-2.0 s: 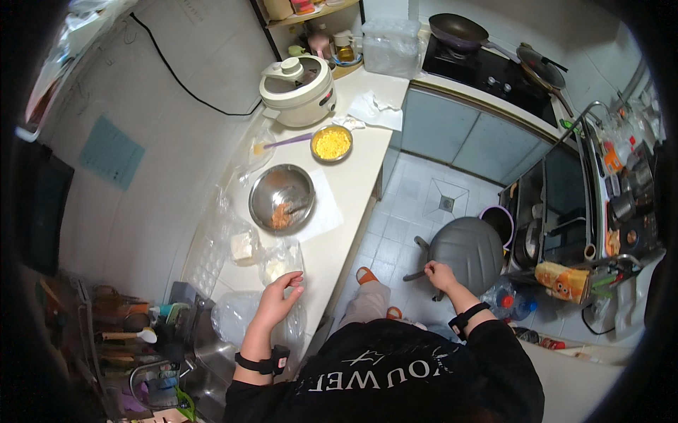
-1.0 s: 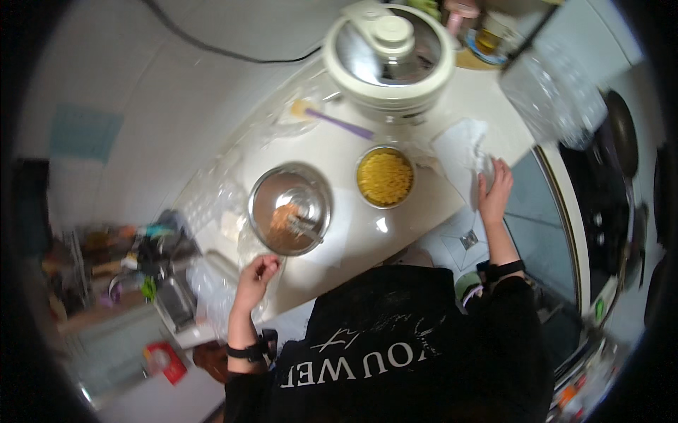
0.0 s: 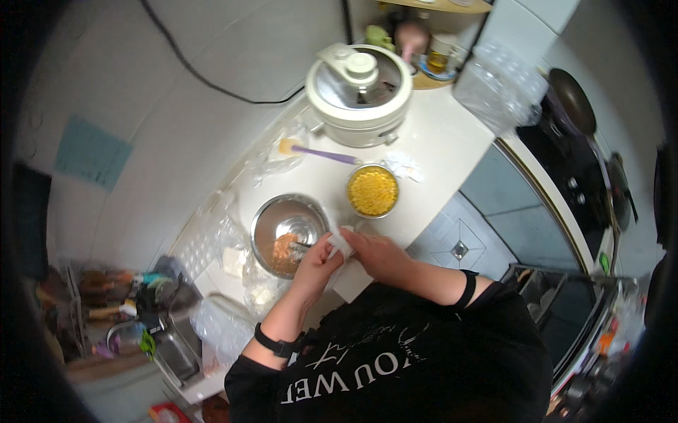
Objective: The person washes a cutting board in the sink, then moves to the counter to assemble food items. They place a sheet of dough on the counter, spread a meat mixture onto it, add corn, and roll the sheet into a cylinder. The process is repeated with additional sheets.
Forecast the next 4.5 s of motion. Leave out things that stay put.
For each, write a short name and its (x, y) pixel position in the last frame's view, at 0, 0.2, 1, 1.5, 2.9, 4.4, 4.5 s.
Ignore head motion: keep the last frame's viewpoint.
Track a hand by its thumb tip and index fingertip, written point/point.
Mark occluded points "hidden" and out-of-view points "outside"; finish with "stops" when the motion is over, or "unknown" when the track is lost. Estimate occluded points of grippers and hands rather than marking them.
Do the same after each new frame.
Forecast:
white paper towel: (341, 247) (343, 253) (431, 233) (360, 106) (437, 142) stops
left hand: (348, 253)/(348, 232) (352, 263)/(352, 249) (304, 242)/(303, 232) (310, 78)/(322, 79) (312, 312)/(313, 297) (322, 339)/(326, 325) (322, 338)/(326, 324)
right hand: (357, 254)/(342, 227) (358, 259)/(350, 241) (444, 238)/(443, 224) (397, 100)/(389, 85) (449, 184)/(451, 179) (425, 304)/(425, 301) (425, 303)/(425, 300)

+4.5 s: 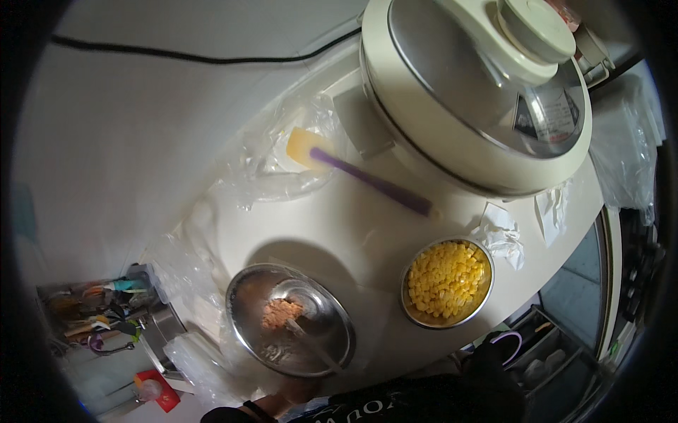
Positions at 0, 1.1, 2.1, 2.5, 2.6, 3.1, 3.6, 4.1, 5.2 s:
clear plastic dimpled tray: (169, 264) (169, 264) (169, 264) (169, 264) (169, 264) (169, 264) (169, 264) (169, 264) (169, 320)
left hand: (317, 386)/(325, 371) (313, 371)/(308, 358) (309, 361)/(296, 347) (310, 361)/(297, 347) (308, 362)/(296, 350) (261, 388)/(263, 388) (265, 403)/(266, 401) (227, 377)/(224, 364) (130, 304)/(129, 304)
right hand: (439, 344)/(440, 338) (522, 274)/(534, 264) (519, 254)/(532, 238) (522, 249)/(535, 232) (523, 251)/(536, 234) (483, 304)/(473, 295) (405, 353)/(400, 340) (357, 376)/(330, 373) (416, 337)/(413, 326)

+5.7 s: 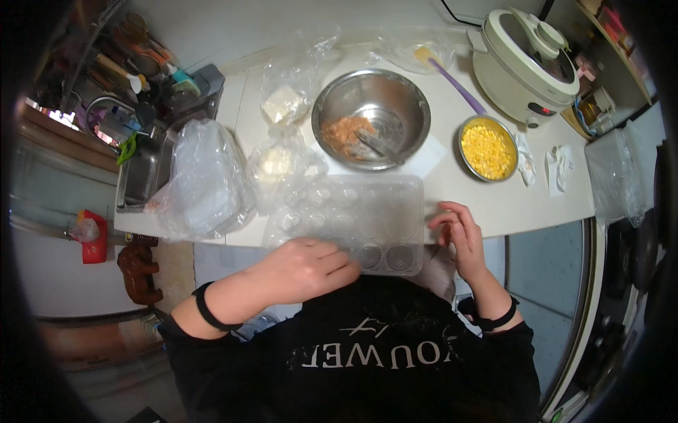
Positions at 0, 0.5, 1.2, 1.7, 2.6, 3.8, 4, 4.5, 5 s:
clear plastic dimpled tray: (350, 222) (390, 209) (377, 201) stops
square dough wrapper: hidden hidden (272, 160) (281, 152) (266, 186) (323, 174) stops
flat metal filling spatula: (378, 148) (378, 148) (378, 148) (378, 148) (378, 148) (390, 124) (389, 127) (381, 134) (380, 133)
left hand: (339, 274)/(349, 268) (352, 219)/(351, 205) (253, 163)/(233, 128) (282, 163)/(274, 157) (245, 179)/(265, 165) (304, 163)/(324, 160) (303, 163)/(325, 160) unknown
right hand: (446, 226)/(441, 207) (453, 207)/(455, 180) (469, 196)/(474, 181) (472, 197)/(475, 182) (472, 196)/(475, 181) (424, 132)/(411, 120) (418, 135)/(403, 124) (409, 141)/(391, 135) (406, 139)/(390, 132)

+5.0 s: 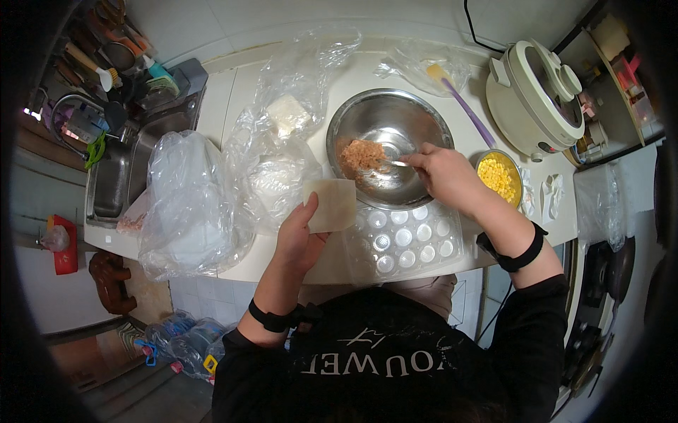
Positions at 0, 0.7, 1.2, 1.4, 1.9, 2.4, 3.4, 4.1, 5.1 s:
square dough wrapper: (331, 205) (332, 205) (324, 204) (316, 192) (354, 185) (333, 193) (329, 193) (332, 203) (339, 219)
flat metal filling spatula: (397, 163) (391, 171) (385, 166) (401, 156) (378, 200) (386, 203) (382, 206) (417, 190) (371, 215)
left hand: (310, 193)/(333, 189) (311, 193)/(333, 189) (303, 192)/(325, 185) (291, 179)/(316, 169) (369, 196)/(354, 156) (315, 191)/(332, 160) (295, 188)/(326, 158) (296, 192)/(327, 175) (310, 208)/(338, 194)
right hand: (424, 172)/(407, 162) (411, 175)/(397, 169) (406, 165)/(393, 163) (429, 168)/(411, 155) (419, 235)/(392, 211) (427, 238)/(400, 210) (426, 238)/(395, 214) (442, 209)/(430, 189) (484, 196)/(479, 190)

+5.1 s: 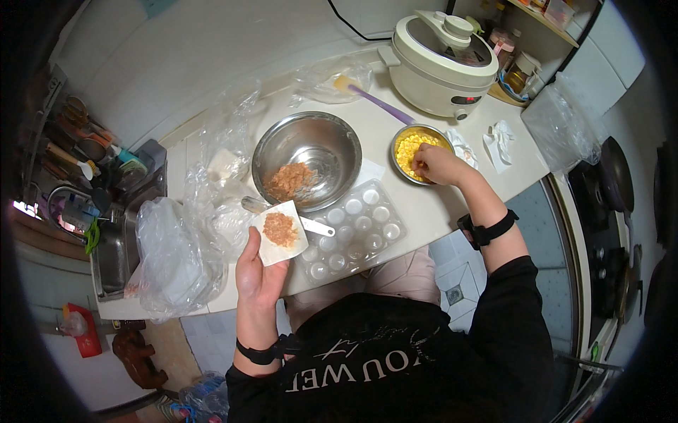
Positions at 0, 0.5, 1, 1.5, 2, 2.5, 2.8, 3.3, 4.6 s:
square dough wrapper: (279, 233) (287, 228) (289, 225) (298, 230) (297, 230) (296, 229) (296, 237) (281, 235) (291, 241)
flat metal filling spatula: (303, 222) (311, 217) (265, 204) (274, 204) (295, 212) (316, 220) (285, 210) (309, 230) (299, 204)
pinch of corn kernels: hidden hidden (436, 144) (294, 223) (291, 229) (292, 221) (292, 229) (278, 222) (292, 234)
left hand: (249, 228)/(270, 212) (257, 222)/(279, 209) (260, 220)/(285, 204) (273, 221)/(298, 204) unknown
right hand: (423, 172)/(417, 169) (423, 169)/(425, 165) (427, 149)/(430, 148) (309, 222)/(303, 217) (316, 218)/(295, 214) (313, 204)/(307, 193) (331, 230)/(313, 214) (361, 236)/(315, 225) (301, 226)/(304, 222)

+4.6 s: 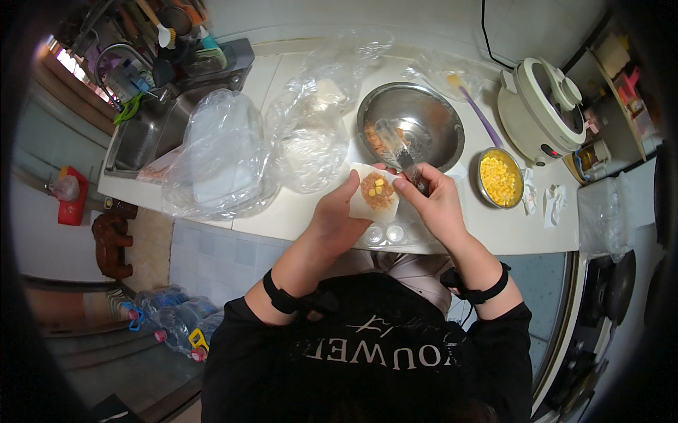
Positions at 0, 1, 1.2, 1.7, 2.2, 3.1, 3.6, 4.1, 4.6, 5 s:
square dough wrapper: (374, 192) (357, 189) (358, 190) (362, 192) (364, 200) (373, 211) (378, 210) (446, 211) (474, 238) (491, 254)
flat metal filling spatula: (404, 162) (389, 209) (389, 210) (390, 212) (387, 219) (385, 222) (387, 215) (448, 229) (472, 248) (490, 271)
left hand: (353, 171)/(382, 166) (338, 153)/(376, 139) (339, 155)/(379, 142) (321, 152)/(390, 151) (321, 199)/(407, 149) (368, 164)/(409, 156) (363, 156)/(362, 167) (447, 171)/(454, 178) (487, 201)/(491, 214) (505, 224)/(506, 229)
right hand: (397, 182)/(398, 181) (412, 215)/(404, 225) (414, 216)/(410, 228) (414, 223)/(404, 209) (419, 233)/(398, 210) (419, 242)/(396, 216) (389, 239)/(384, 213) (442, 258)/(452, 236) (462, 275)/(474, 263) (476, 295)/(488, 284)

